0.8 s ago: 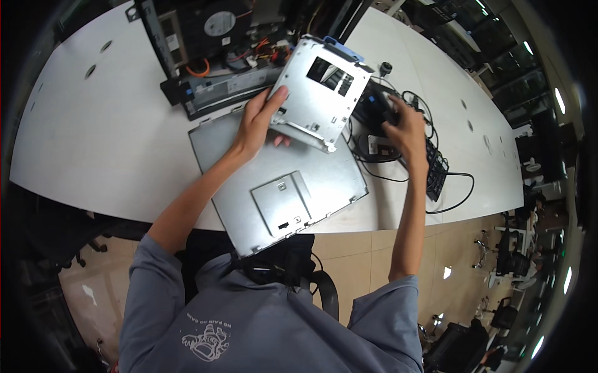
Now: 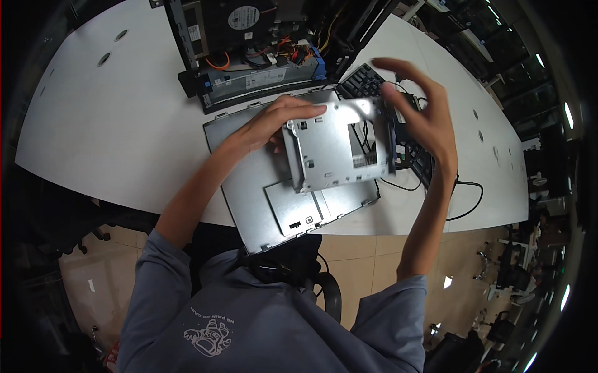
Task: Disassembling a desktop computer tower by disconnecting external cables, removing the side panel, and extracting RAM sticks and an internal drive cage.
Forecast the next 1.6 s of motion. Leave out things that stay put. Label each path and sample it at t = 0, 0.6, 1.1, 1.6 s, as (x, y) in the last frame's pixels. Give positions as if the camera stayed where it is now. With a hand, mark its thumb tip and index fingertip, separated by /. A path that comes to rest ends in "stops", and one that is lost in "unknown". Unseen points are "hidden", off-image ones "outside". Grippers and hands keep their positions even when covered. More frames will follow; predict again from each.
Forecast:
silver metal drive cage: (338, 144) (361, 123) (346, 38) (339, 34)
left hand: (319, 107)/(317, 120) (287, 55)/(322, 83) (319, 33)/(308, 33) (316, 24)/(304, 25)
right hand: (384, 87)/(383, 66) (394, 98)/(378, 101) (375, 35)/(366, 49) (364, 25)/(367, 42)

